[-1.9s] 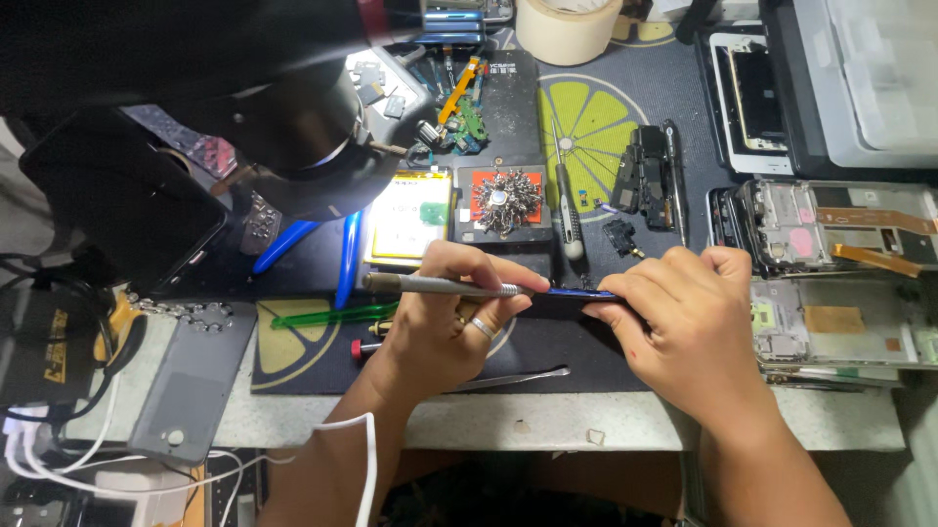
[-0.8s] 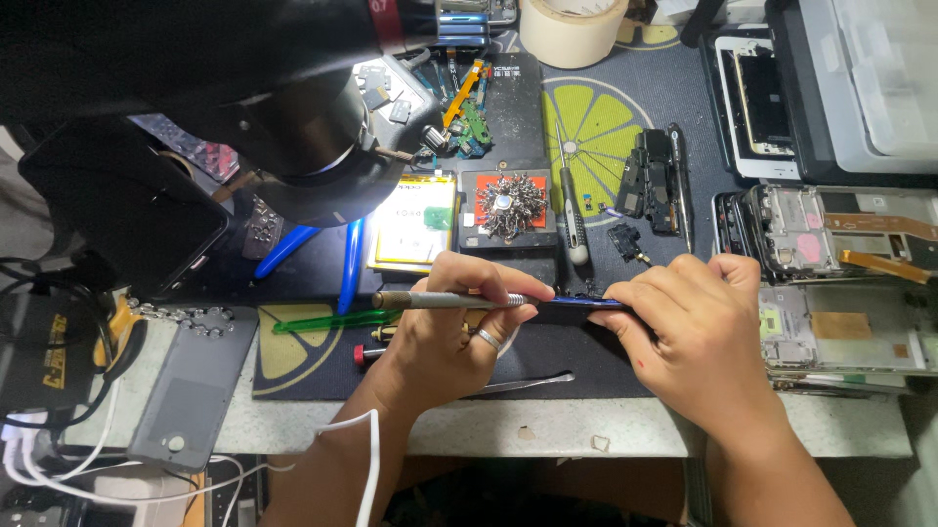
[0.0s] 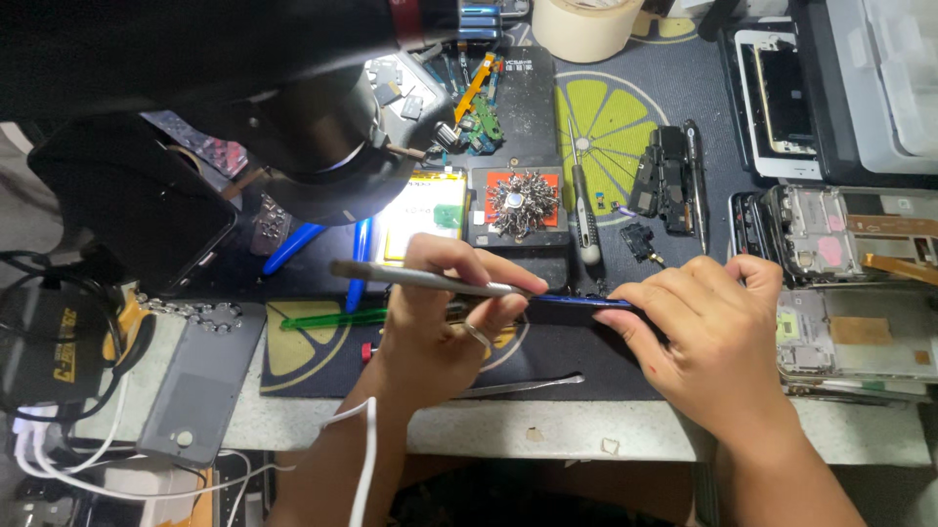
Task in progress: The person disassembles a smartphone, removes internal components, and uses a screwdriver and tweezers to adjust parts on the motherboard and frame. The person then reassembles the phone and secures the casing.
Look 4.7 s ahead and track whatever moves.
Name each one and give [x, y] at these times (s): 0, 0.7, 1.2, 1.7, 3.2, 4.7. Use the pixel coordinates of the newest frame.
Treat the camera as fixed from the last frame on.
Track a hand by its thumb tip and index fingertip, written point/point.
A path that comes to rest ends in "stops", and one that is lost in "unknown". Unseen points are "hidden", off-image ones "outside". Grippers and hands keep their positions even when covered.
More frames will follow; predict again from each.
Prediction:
blue smartphone with black screen: [613, 306] [606, 295] [616, 301] [627, 307] [636, 311] [634, 321]
silver precision knife: [428, 280] [451, 268] [445, 283] [427, 293] [449, 285] [464, 294]
left hand: [516, 296]/[478, 273] [523, 298]/[490, 267] [524, 297]/[488, 271] [512, 295]/[506, 284] [534, 307]/[523, 297] [539, 317]/[536, 310]
right hand: [600, 312]/[622, 304] [600, 300]/[626, 290] [610, 309]/[633, 300] [611, 320]/[640, 304] [614, 321]/[643, 309] [616, 333]/[641, 316]

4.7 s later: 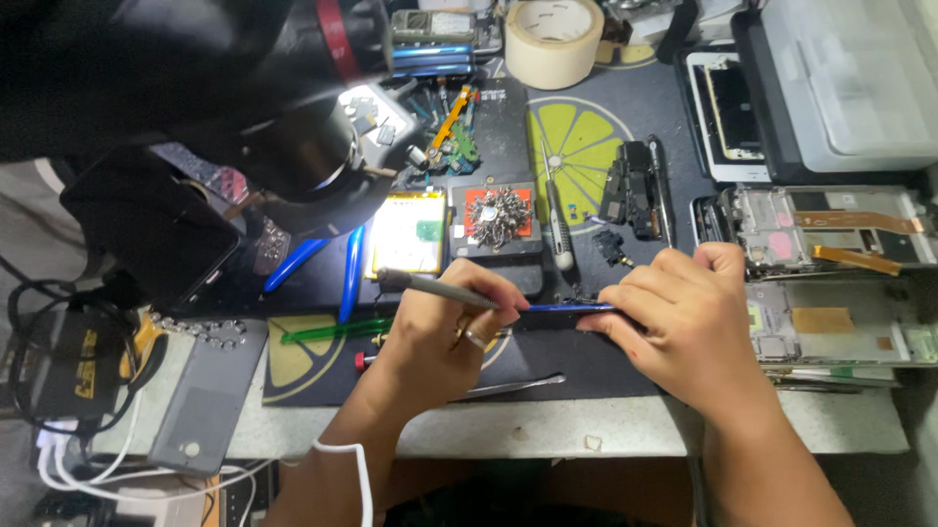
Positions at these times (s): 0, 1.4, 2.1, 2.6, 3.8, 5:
blue smartphone with black screen: [598, 309] [573, 327] [565, 319] stops
silver precision knife: [443, 290] [469, 270] [450, 367] [468, 397] [443, 399] [475, 312]
left hand: [511, 308]/[507, 302] [521, 322]/[518, 303] [516, 338]/[520, 333] [515, 351]/[526, 342] [508, 346]/[516, 345] [520, 327]/[520, 314]
right hand: [587, 323]/[607, 306] [573, 334]/[577, 314] [568, 323]/[573, 308] stops

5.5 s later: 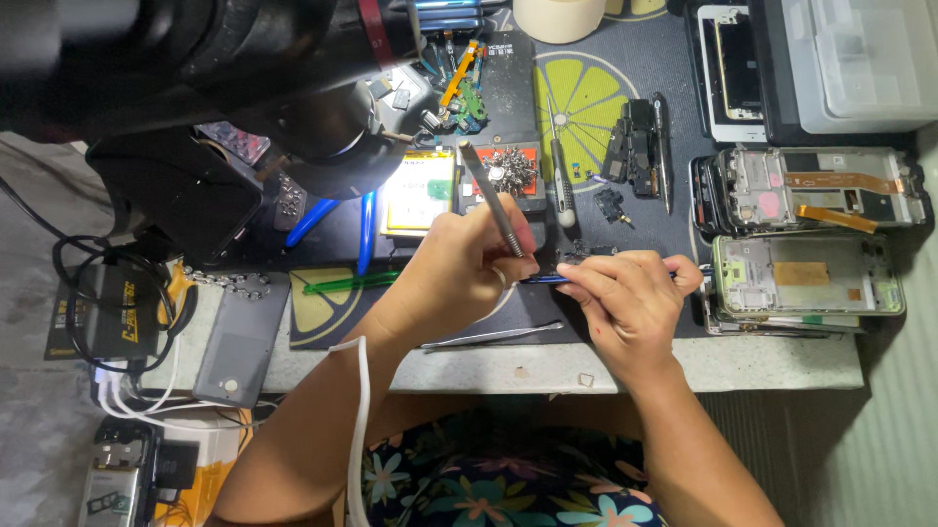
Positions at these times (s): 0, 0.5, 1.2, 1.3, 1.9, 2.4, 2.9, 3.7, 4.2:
silver precision knife: [492, 202] [450, 392] [496, 392] [491, 389] [493, 251] [462, 335] [443, 328] [496, 387] [490, 306]
left hand: [530, 266]/[521, 248] [515, 311]/[512, 313] [525, 318]/[530, 304] [521, 321]/[529, 305] [534, 278]/[525, 266] [521, 302]/[519, 298] [517, 305]/[512, 298] [522, 322]/[529, 309] [520, 296]/[525, 289]

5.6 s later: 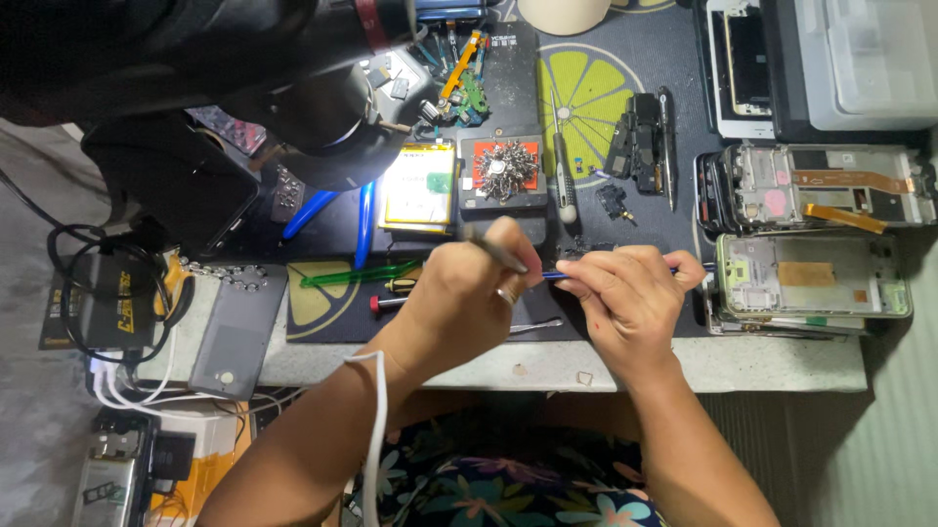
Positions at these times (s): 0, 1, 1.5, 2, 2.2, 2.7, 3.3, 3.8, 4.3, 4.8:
blue smartphone with black screen: [557, 275] [628, 222] [613, 219] [622, 210] [631, 210] [638, 205] [638, 206] [641, 204] stops
silver precision knife: [495, 252] [411, 277] [476, 242] [492, 216] [499, 206] [492, 241] [488, 284] [489, 289] [499, 305] [556, 343]
left hand: [521, 274]/[524, 264] [483, 267]/[467, 252] [548, 249]/[534, 235] [567, 221]/[555, 207] [572, 211]/[562, 196] [571, 221]/[558, 204] [573, 236]/[561, 223] [576, 237]/[563, 227] [583, 241]/[566, 231] [572, 261]/[581, 239]
right hand: [560, 280]/[564, 267] [649, 216]/[663, 194] [667, 190]/[663, 171] [642, 197]/[658, 162] [652, 185]/[666, 159] [671, 183]/[683, 147] [674, 185]/[679, 155] [679, 184]/[681, 155] [678, 185]/[686, 160] [674, 194]/[693, 160]

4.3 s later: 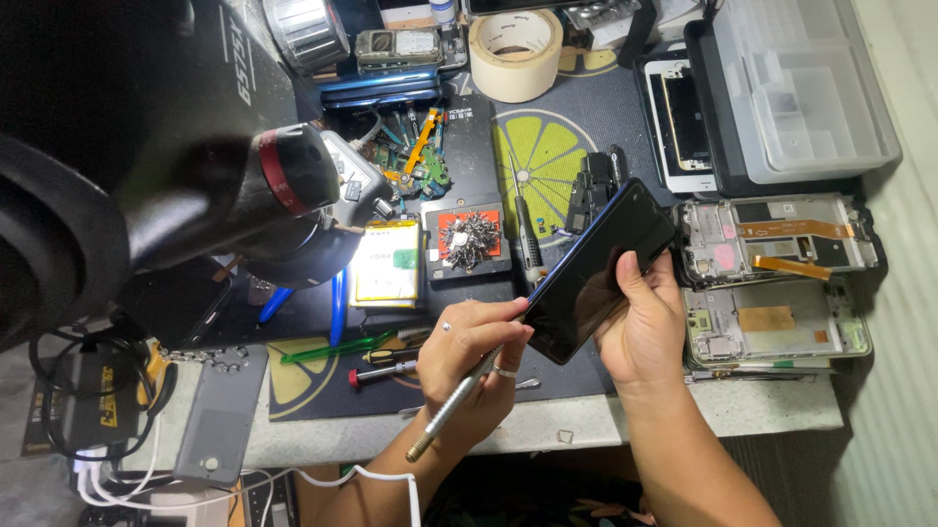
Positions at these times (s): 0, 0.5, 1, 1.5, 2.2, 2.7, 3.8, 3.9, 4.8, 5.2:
blue smartphone with black screen: [598, 271] [600, 271] [601, 274] [599, 278] [587, 277] [584, 278] [592, 282] [592, 282] [604, 284] [609, 287]
silver precision knife: [454, 401] [514, 432] [506, 424] [481, 411] [432, 338] [425, 404] [437, 443] [436, 441] [426, 442] [428, 445]
left hand: [533, 328]/[514, 323] [527, 344]/[532, 325] [523, 336]/[530, 322] [519, 322]/[521, 317] [505, 310]/[491, 305] [493, 339]/[482, 338] [510, 364]/[491, 365] [510, 362]/[492, 363] [511, 379]/[494, 377] [513, 373]/[492, 374]
right hand: [628, 252]/[635, 227] [625, 262]/[640, 226] [622, 264]/[644, 228] [616, 268]/[641, 227] [610, 263]/[626, 223] [613, 263]/[623, 223] [628, 260]/[629, 233] [628, 261]/[629, 234] [646, 266]/[638, 243] [653, 276]/[657, 239]

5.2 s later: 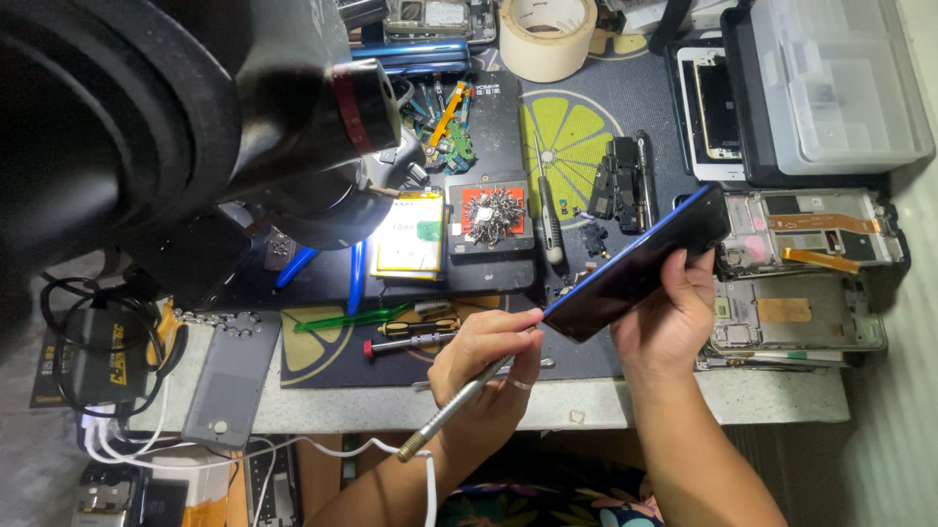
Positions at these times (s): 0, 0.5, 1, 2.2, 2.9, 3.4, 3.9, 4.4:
silver precision knife: [457, 403] [491, 429] [452, 388] [449, 317] [512, 446] [440, 347] [444, 321] [511, 434]
left hand: [544, 338]/[526, 336] [544, 331]/[531, 333] [532, 324]/[520, 321] [536, 330]/[518, 319] [540, 339]/[531, 341] [529, 325]/[514, 317] [529, 324]/[512, 315] [543, 335]/[533, 340]
right hand: [684, 253]/[689, 217] [666, 249]/[677, 221] [663, 246]/[676, 215] [667, 251]/[656, 233] [661, 256]/[679, 224] [674, 249]/[683, 216] [669, 249]/[668, 222] [672, 255]/[683, 224]

